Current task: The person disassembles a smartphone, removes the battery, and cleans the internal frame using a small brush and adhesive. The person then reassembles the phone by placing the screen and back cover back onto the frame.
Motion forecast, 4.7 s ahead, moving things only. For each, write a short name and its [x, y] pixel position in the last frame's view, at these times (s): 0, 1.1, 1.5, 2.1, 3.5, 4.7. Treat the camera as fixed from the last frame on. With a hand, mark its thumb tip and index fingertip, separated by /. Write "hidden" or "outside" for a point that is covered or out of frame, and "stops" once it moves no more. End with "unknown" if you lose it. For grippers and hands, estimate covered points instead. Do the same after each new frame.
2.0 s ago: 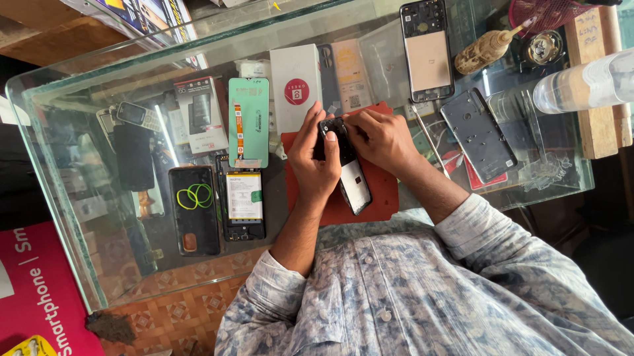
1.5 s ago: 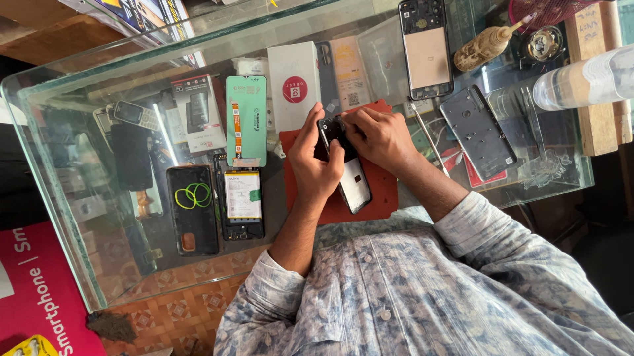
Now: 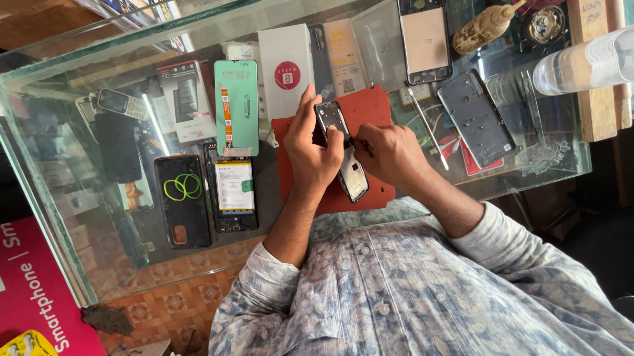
right hand: [358, 147]/[365, 144] [380, 137]/[376, 128] [355, 109]/[356, 99] [346, 106]/[351, 100] [347, 109]/[351, 104] [356, 131]/[364, 127]

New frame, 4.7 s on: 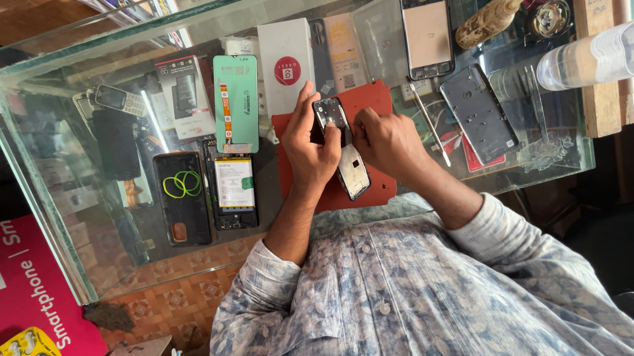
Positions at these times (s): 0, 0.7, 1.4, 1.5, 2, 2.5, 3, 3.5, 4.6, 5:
smartphone frame with black and silver inner plate: [343, 148] [336, 136] [337, 184] [337, 184] [327, 177] [324, 173] [323, 172] [327, 174] [330, 171] [318, 156]
left hand: [326, 124]/[315, 93] [323, 133]/[303, 105] [339, 181]/[308, 160] [340, 178]/[311, 156] [328, 171]/[289, 145] [325, 167]/[283, 147] [325, 168]/[283, 147] [327, 169]/[291, 155] [330, 166]/[295, 145] [316, 152]/[276, 119]
right hand: [355, 130]/[363, 126] [371, 168]/[378, 161] [369, 178]/[376, 170] [369, 171]/[373, 161] [366, 156]/[371, 152] [360, 147]/[364, 142] [362, 152]/[366, 144] [371, 179]/[373, 173] [366, 157]/[369, 150] [357, 144]/[357, 134]

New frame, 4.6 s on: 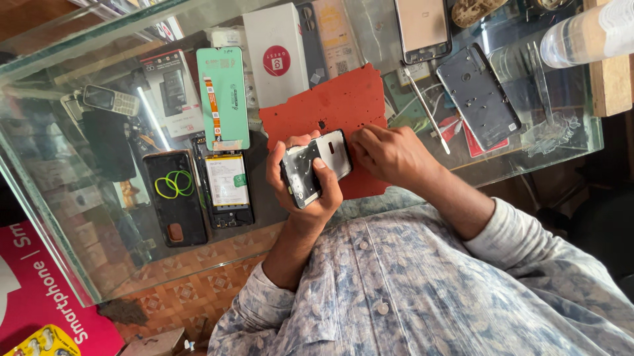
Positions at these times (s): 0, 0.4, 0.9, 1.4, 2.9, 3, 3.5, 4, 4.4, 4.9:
smartphone frame with black and silver inner plate: [316, 166] [304, 151] [302, 146] [301, 146] [311, 149] [306, 142] [296, 128] [309, 132] stops
left hand: [317, 162]/[278, 142] [302, 148]/[259, 115] [300, 142]/[255, 106] [299, 142]/[255, 107] [309, 142]/[266, 110] [302, 137]/[258, 103] [285, 116]/[248, 94] [301, 113]/[284, 92] [304, 110]/[291, 101] [306, 112]/[289, 98]
right hand: [356, 150]/[359, 142] [346, 137]/[345, 126] [349, 138]/[348, 129] [347, 135]/[346, 128] [356, 130]/[359, 124] [349, 127]/[354, 122] [356, 136]/[359, 130] [356, 156]/[358, 151] [338, 123]/[339, 116] [308, 86]/[315, 78]

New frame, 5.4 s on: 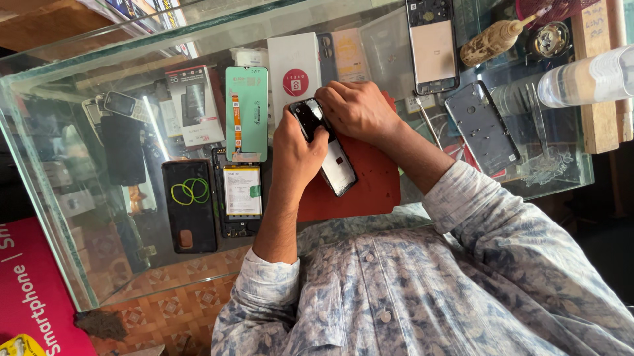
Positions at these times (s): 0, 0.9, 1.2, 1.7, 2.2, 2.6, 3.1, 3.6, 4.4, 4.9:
smartphone frame with black and silver inner plate: [324, 146] [323, 143] [326, 146] [324, 149] [322, 161] [325, 164] [326, 164] [327, 162] [330, 159] [334, 160]
blue-handled screwdriver: hidden hidden hidden hidden hidden [350, 110] [346, 117] [347, 120] [341, 124] [355, 140]
left hand: [322, 128]/[307, 113] [319, 124]/[310, 108] [317, 123]/[310, 103] [316, 126]/[310, 105] [316, 135]/[314, 117] [320, 136]/[316, 124] [321, 136]/[318, 125] stops
right hand: [319, 104]/[322, 97] [384, 151]/[383, 148] [417, 119]/[423, 103] unknown

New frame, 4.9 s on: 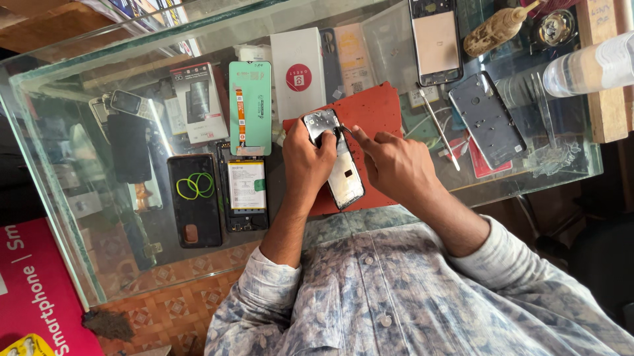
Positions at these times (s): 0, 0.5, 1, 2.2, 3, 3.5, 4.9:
blue-handled screwdriver: [357, 138] [364, 162] [362, 157] [370, 146] [350, 128] [347, 119] [363, 158]
right hand: [369, 150]/[354, 124] [378, 179]/[361, 150] [381, 184]/[364, 154] [386, 168]/[373, 140] [366, 149]/[351, 116] [364, 144]/[347, 112] [381, 177]/[365, 150]

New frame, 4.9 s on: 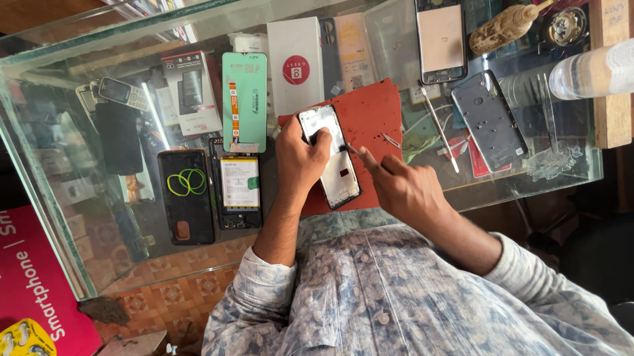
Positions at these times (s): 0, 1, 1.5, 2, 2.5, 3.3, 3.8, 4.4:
smartphone frame with black and silver inner plate: [330, 157] [311, 163] [316, 167] [320, 171] [324, 174] [306, 149] [300, 130] [316, 167]
blue-handled screwdriver: [362, 156] [367, 146] [366, 165] [373, 183] [376, 187] [366, 151] [369, 147] [373, 185]
left hand: [323, 129]/[319, 124] [306, 159]/[273, 147] [314, 162]/[287, 163] [317, 164]/[291, 169] [320, 169]/[294, 175] [296, 140]/[270, 134] [287, 120]/[263, 111] [311, 162]/[284, 165]
right hand: [380, 177]/[364, 149] [379, 167]/[369, 139] [381, 184]/[365, 153] [387, 201]/[370, 168] [390, 210]/[374, 172] [375, 174]/[362, 138] [378, 165]/[359, 133] [384, 204]/[370, 170]

